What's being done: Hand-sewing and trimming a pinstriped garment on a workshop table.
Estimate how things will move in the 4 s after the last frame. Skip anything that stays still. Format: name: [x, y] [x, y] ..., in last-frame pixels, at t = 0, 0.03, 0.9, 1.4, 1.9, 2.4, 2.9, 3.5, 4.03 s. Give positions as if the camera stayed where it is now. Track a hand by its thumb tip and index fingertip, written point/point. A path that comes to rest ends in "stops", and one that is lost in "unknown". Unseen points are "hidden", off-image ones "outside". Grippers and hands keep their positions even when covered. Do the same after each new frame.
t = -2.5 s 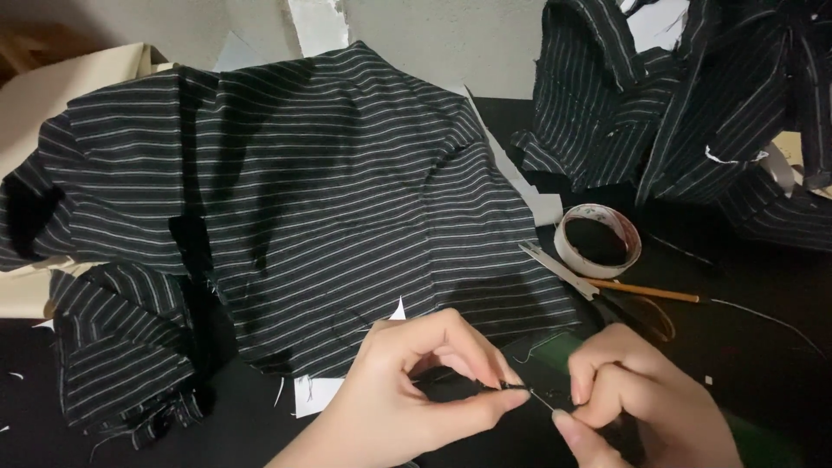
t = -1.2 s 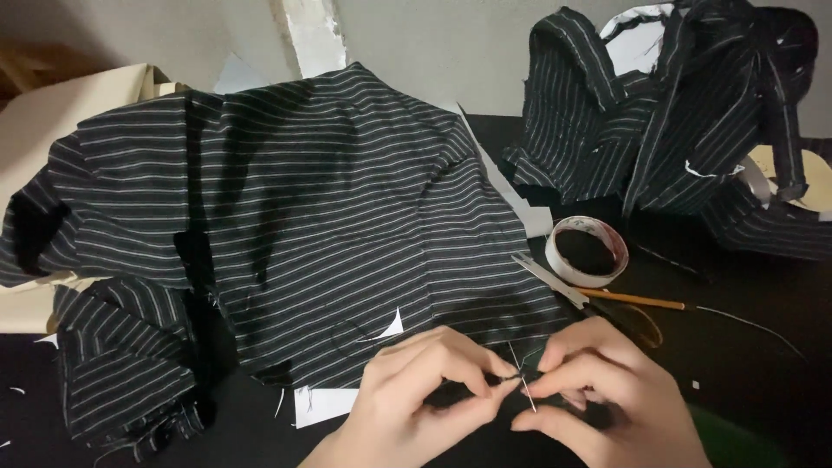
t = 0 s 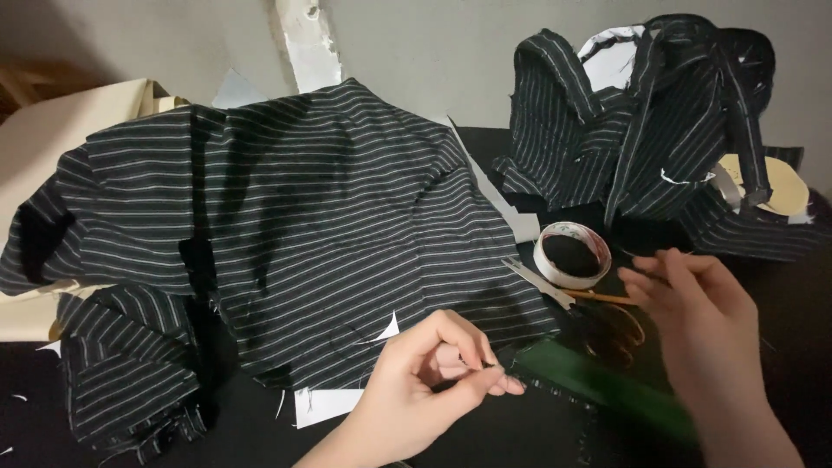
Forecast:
narrow pinstriped fabric strip: [556, 391] [556, 392] [554, 418] [550, 419] [545, 412] [551, 407] [546, 408] [535, 384] [512, 374]
sewing needle with black thread: [632, 256] [634, 256] [749, 254] [777, 256] hidden hidden hidden [569, 358] hidden
left hand: [498, 377]/[476, 370] [498, 377]/[475, 370] [489, 386]/[469, 385] [485, 379]/[469, 390] [482, 377]/[472, 391] [486, 372]/[480, 387] [488, 370]/[478, 385] [473, 351]/[469, 361] [463, 322]/[455, 330]
right hand: [669, 254]/[656, 259] [672, 253]/[659, 258] [782, 250]/[779, 257] [805, 258]/[796, 256] [724, 248]/[718, 256] [531, 401]/[550, 400] [537, 399]/[569, 389] [551, 387]/[587, 398] [521, 403]/[548, 414]

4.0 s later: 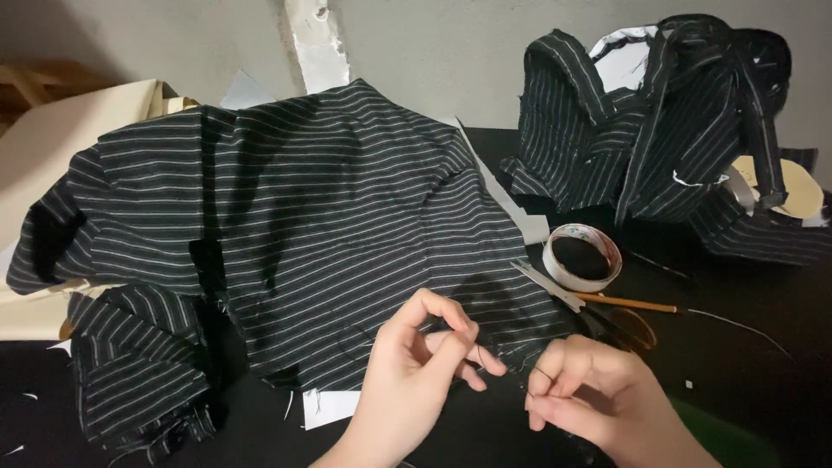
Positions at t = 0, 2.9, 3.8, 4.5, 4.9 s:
narrow pinstriped fabric strip: [523, 377] [554, 386] [541, 400] [550, 397] [550, 397]
left hand: [473, 325]/[465, 333] [522, 398]/[510, 374] [519, 414]/[511, 401] [530, 414]/[521, 398] [526, 399]/[493, 403]
right hand: [531, 406]/[559, 419] [778, 250]/[787, 243] [549, 411]/[561, 425] [568, 399]/[569, 417] [565, 402]/[587, 438]

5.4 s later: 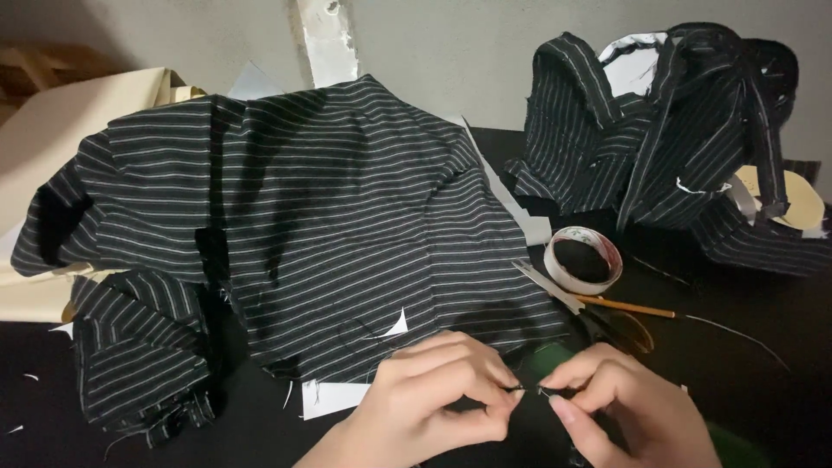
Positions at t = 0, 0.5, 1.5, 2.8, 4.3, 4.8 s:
narrow pinstriped fabric strip: [545, 393] [547, 391] [560, 387] [515, 307] [584, 398] [602, 433]
sewing needle with black thread: [546, 395] [543, 390] [520, 358] hidden hidden hidden
left hand: [523, 422]/[499, 410] [534, 434]/[511, 424] [519, 415]/[500, 408] [443, 318]/[439, 326] [523, 415]/[507, 418] [532, 427]/[515, 433]
right hand: [557, 403]/[575, 423] [547, 397]/[567, 422] [565, 364]/[529, 373] [712, 336]/[679, 369] unknown

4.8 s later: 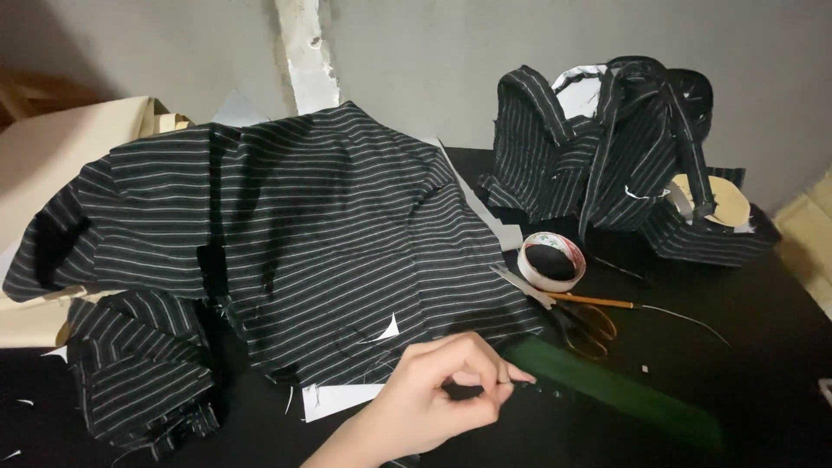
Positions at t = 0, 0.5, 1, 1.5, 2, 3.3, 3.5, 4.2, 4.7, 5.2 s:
narrow pinstriped fabric strip: [559, 393] [572, 392] [526, 372] [527, 371] [525, 370] [530, 364] [527, 370] [527, 357] [522, 354] [506, 334]
sewing needle with black thread: hidden hidden hidden hidden [518, 373] [492, 337] [498, 340] [513, 349] hidden hidden
left hand: [504, 396]/[489, 399] [515, 403]/[501, 403] [492, 381]/[488, 372] [501, 379]/[486, 377] [500, 389]/[484, 387] [502, 374]/[484, 375] [499, 375]/[481, 374] [491, 370]/[478, 367] [469, 342]/[459, 340] [443, 308]/[430, 307]

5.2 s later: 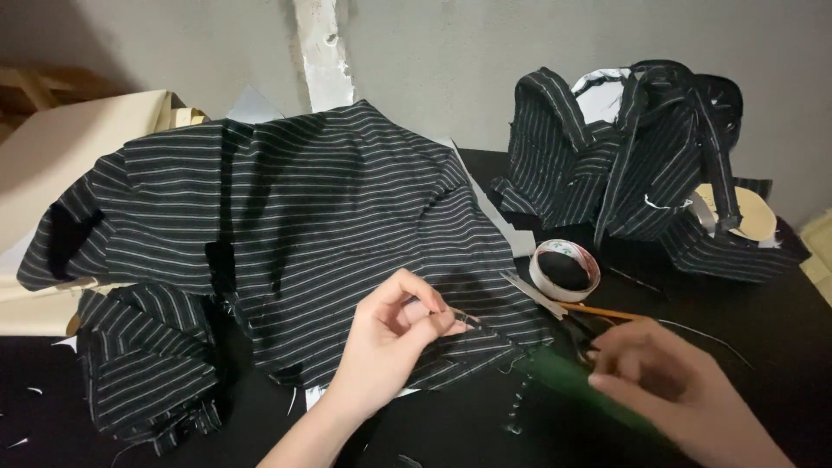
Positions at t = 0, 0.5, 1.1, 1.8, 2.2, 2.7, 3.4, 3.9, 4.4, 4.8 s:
narrow pinstriped fabric strip: [515, 346] [503, 328] [488, 288] [512, 302] [522, 312] [534, 339] [542, 371] [549, 366] [561, 371] [547, 377]
left hand: [451, 315]/[438, 314] [431, 300]/[422, 300] [430, 289]/[421, 294] [432, 295]/[423, 302] [440, 309]/[435, 312] [480, 339]/[460, 345] [496, 365]/[479, 372] [485, 362]/[487, 364] [519, 392]/[519, 321] [545, 420]/[561, 368]
right hand: [600, 382]/[593, 361] [633, 405]/[619, 399] [598, 448]/[605, 455] [531, 346]/[520, 352] [541, 358]/[530, 347] [553, 333]/[525, 326] [547, 287]/[533, 295] [764, 194]/[753, 197] [776, 219]/[741, 272] [757, 140]/[725, 153]

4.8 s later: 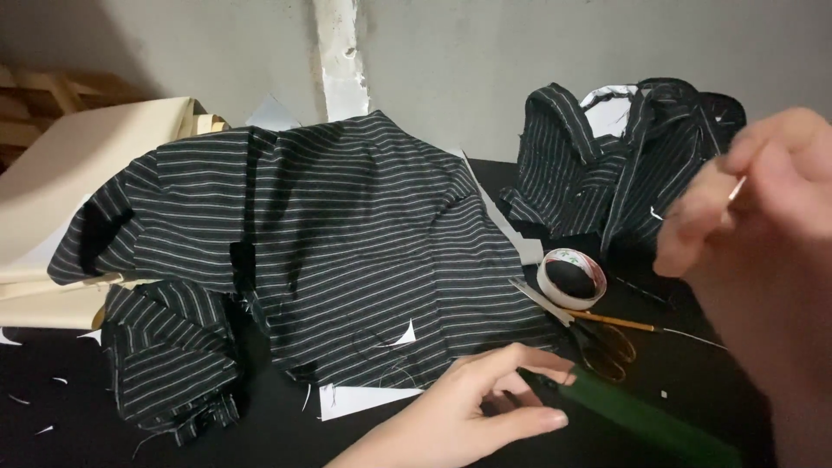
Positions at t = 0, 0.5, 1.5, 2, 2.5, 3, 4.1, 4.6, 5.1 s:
narrow pinstriped fabric strip: [559, 378] [531, 392] [528, 357] [532, 348] [541, 343] [537, 353] [559, 361] [558, 348] [587, 325]
sewing needle with black thread: [737, 189] [804, 112] hidden hidden hidden hidden hidden hidden hidden
left hand: [556, 419]/[572, 371] [547, 428]/[567, 387] [525, 364]/[521, 336] [527, 361]/[515, 330] [510, 347]/[515, 333] [525, 359]/[528, 366] [532, 379]/[546, 357] [508, 353]/[520, 362] [509, 359]/[529, 313]
right hand: [760, 159]/[730, 170] [811, 138]/[775, 113] [544, 352]/[546, 360] [549, 355]/[551, 351] [555, 352]/[556, 350] [545, 358]/[548, 355] [550, 357]/[552, 353] [566, 343]/[563, 348] [595, 321]/[595, 328]

